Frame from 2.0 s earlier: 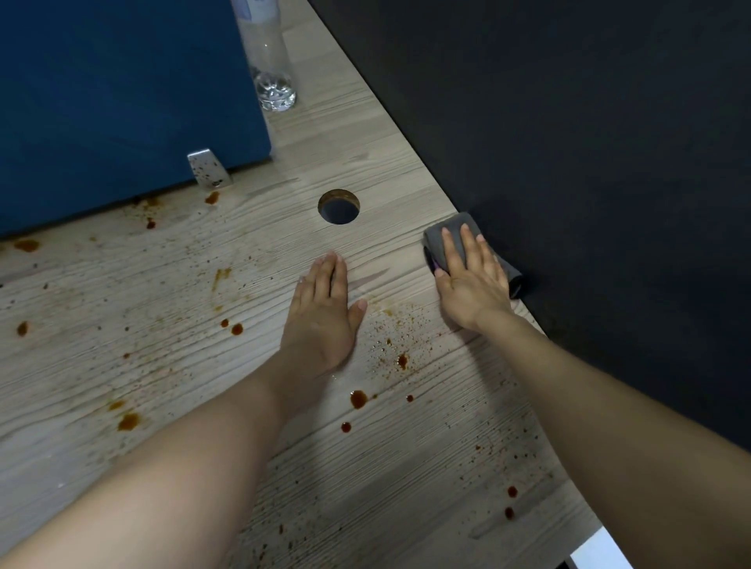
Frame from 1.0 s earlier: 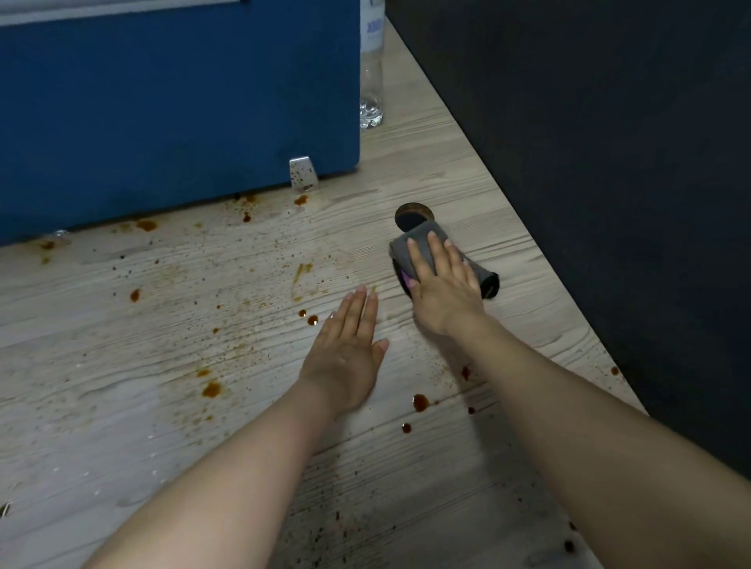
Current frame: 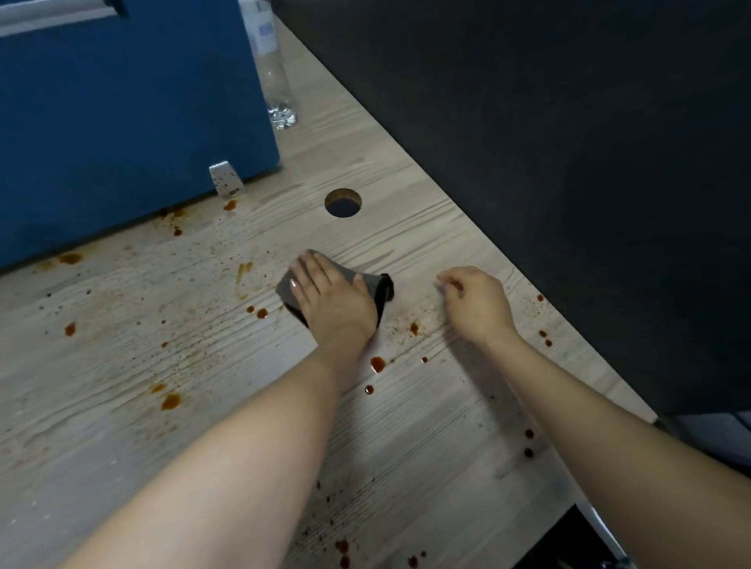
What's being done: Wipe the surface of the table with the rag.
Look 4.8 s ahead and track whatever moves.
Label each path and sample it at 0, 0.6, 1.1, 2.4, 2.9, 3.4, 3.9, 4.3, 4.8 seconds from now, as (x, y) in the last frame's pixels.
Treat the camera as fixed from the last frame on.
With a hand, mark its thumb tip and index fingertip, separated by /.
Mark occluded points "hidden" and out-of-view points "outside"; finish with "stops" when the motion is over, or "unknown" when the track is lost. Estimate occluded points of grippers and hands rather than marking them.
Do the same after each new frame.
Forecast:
gray and purple rag: (331, 291) (379, 279) (445, 293) (503, 288) (519, 297) (509, 299) (565, 299) (565, 290) (558, 294)
left hand: (350, 270)/(308, 252) (401, 274)/(384, 234) (466, 298)/(442, 256) (534, 293)/(501, 252) (555, 304)/(510, 260) (517, 281)/(508, 262) (544, 274)/(550, 260) (555, 259)/(551, 247) (548, 258)/(531, 242)
right hand: (448, 281)/(438, 273) (556, 326)/(543, 319) (610, 373)/(604, 373) (620, 398)/(640, 413) (617, 397)/(640, 411) (615, 397)/(636, 410) (610, 397)/(628, 410) stops

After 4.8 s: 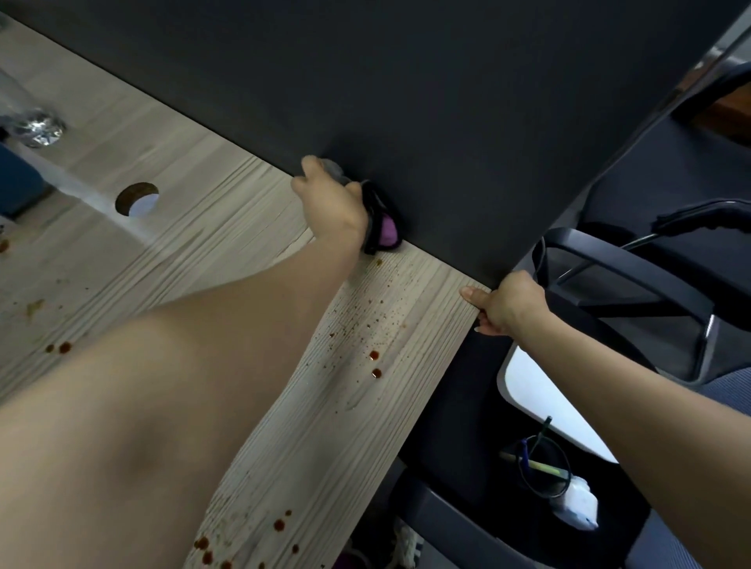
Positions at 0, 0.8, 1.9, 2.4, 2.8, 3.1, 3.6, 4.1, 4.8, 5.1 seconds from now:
gray and purple rag: (368, 211) (358, 253) (422, 296) (434, 291) (436, 308) (455, 312) (415, 306) (388, 312) (384, 301) (425, 335)
left hand: (340, 179)/(321, 170) (348, 216)/(324, 209) (426, 282)/(409, 236) (467, 287)/(415, 242) (468, 304)/(439, 255) (474, 327)/(477, 272) (433, 298)/(405, 250) (403, 304)/(383, 252) (399, 291)/(377, 244) (450, 337)/(430, 281)
right hand: (456, 288)/(481, 295) (455, 287)/(479, 295) (461, 290)/(481, 295) (502, 287)/(501, 299) (484, 307)/(485, 317) (496, 314)/(492, 325) (475, 296)/(478, 306) (475, 301)/(479, 305) stops

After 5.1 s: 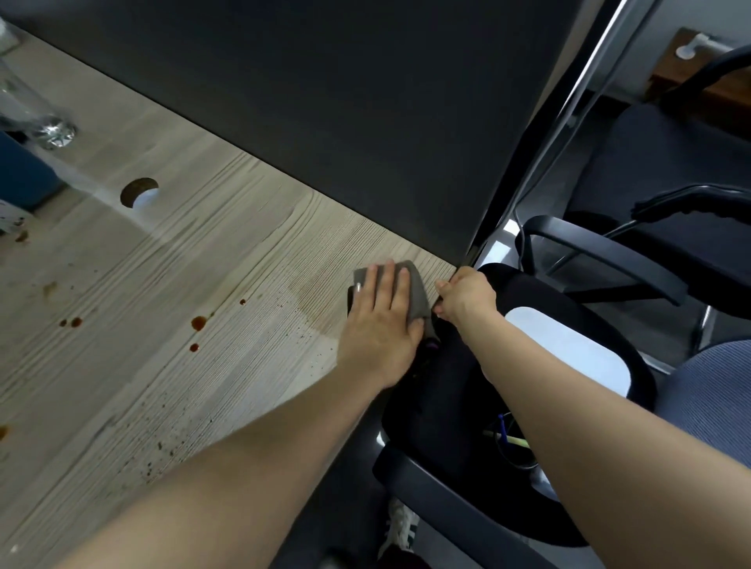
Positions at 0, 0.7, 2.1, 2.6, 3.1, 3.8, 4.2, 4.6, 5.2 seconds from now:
gray and purple rag: (393, 307) (363, 299) (340, 320) (311, 353) (313, 354) (298, 342) (273, 269) (257, 235) (204, 265)
left hand: (416, 309)/(397, 259) (376, 289)/(355, 246) (254, 377)/(249, 333) (257, 377)/(250, 328) (257, 376)/(250, 327) (225, 373)/(230, 327) (130, 364)/(121, 317) (139, 374)/(123, 328) (137, 369)/(123, 326)
right hand: (440, 278)/(449, 287) (435, 276)/(448, 271) (320, 325)/(333, 281) (288, 380)/(298, 322) (287, 378)/(301, 321) (262, 361)/(287, 302) (243, 289)/(259, 238) (231, 253)/(235, 209) (184, 296)/(181, 247)

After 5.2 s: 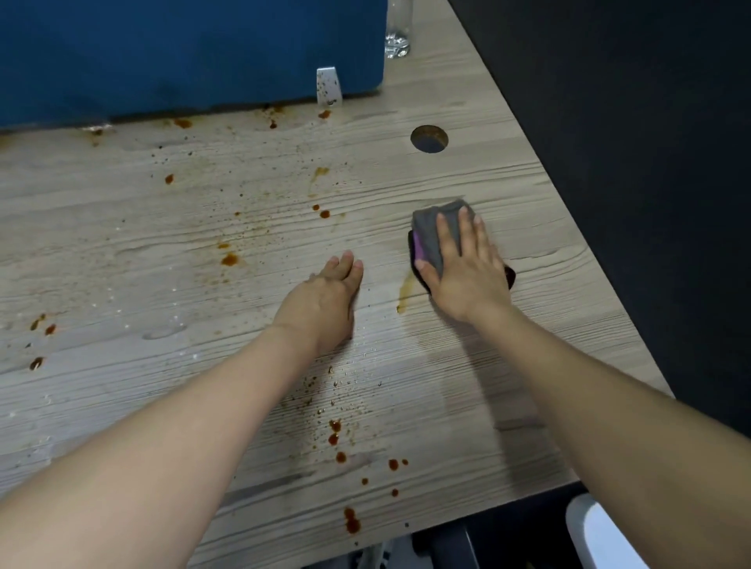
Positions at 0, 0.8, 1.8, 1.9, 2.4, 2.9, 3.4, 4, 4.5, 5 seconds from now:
gray and purple rag: (452, 244) (410, 267) (394, 243) (394, 237) (385, 233) (381, 230) (373, 246) (387, 167) (373, 188) (367, 185)
left hand: (349, 291)/(360, 247) (346, 290)/(360, 244) (296, 297)/(315, 249) (295, 298)/(317, 250) (296, 299)/(316, 249) (299, 299)/(315, 251) (306, 253)/(314, 254) (288, 198)/(291, 163) stops
right hand: (419, 258)/(444, 214) (393, 276)/(397, 231) (371, 251)/(381, 209) (371, 247)/(382, 205) (364, 245)/(375, 202) (359, 241)/(371, 199) (350, 260)/(357, 213) (364, 172)/(378, 138) (353, 194)/(366, 156) (346, 194)/(360, 154)

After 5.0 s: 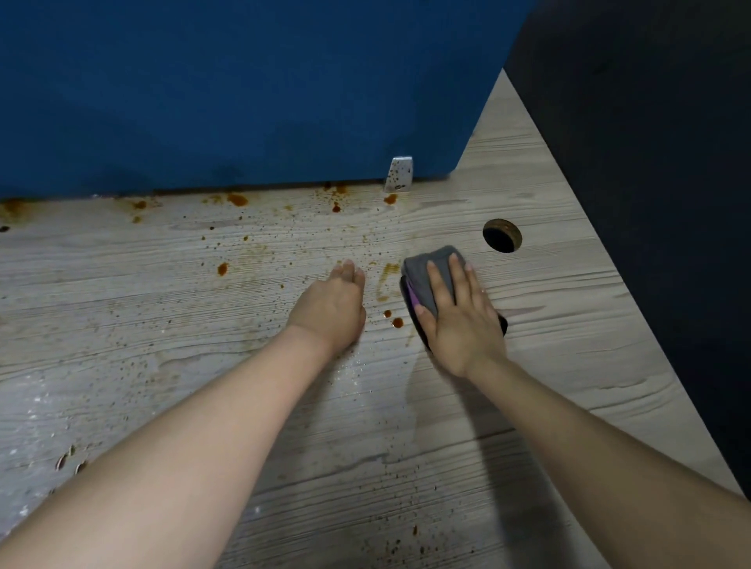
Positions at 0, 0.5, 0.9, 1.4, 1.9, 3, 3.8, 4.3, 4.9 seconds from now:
gray and purple rag: (444, 292) (448, 238) (447, 205) (429, 216) (390, 217) (413, 200) (468, 201) (451, 201) (423, 214)
left hand: (358, 295)/(361, 260) (352, 247)/(352, 258) (326, 248)/(322, 210) (327, 249)/(320, 215) (329, 246)/(319, 224) (326, 243)/(325, 209) stops
right hand: (420, 300)/(436, 256) (425, 239)/(441, 205) (429, 208)/(446, 179) (412, 223)/(421, 189) (403, 226)/(379, 197) (427, 193)/(413, 181) (466, 191)/(462, 184) (449, 185)/(443, 186) (427, 215)/(416, 204)

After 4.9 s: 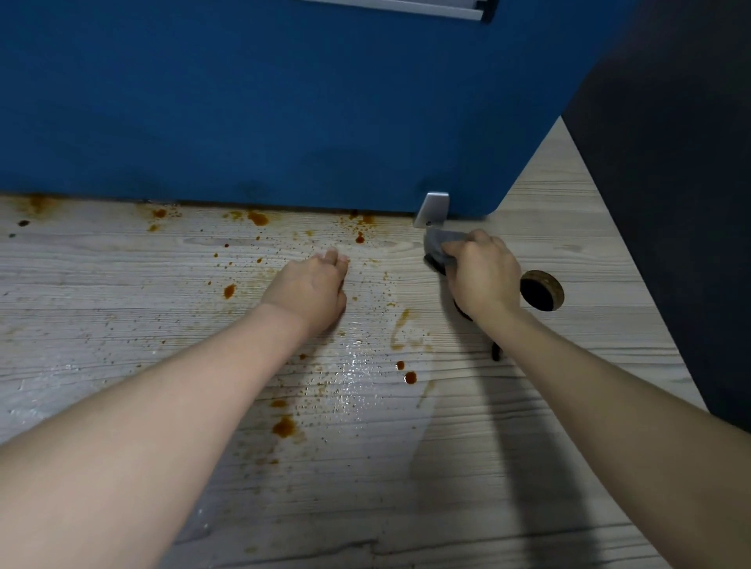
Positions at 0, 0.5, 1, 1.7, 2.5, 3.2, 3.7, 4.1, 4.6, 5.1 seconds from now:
gray and purple rag: (453, 256) (414, 230) (427, 219) (489, 234) (401, 247) (403, 233) (403, 244) (400, 239) (400, 237) (395, 236)
left hand: (342, 277)/(347, 239) (342, 276)/(349, 237) (338, 278)/(344, 243) (341, 277)/(346, 240) (296, 280)/(302, 252) (295, 276)/(304, 237) stops
right hand: (458, 258)/(446, 244) (416, 234)/(404, 217) (423, 222)/(415, 212) (490, 243)/(474, 219) (400, 276)/(387, 218) (413, 230)/(402, 217) (415, 247)/(399, 224) (412, 242)/(395, 224) (423, 241)/(415, 231) (412, 231)/(402, 218)

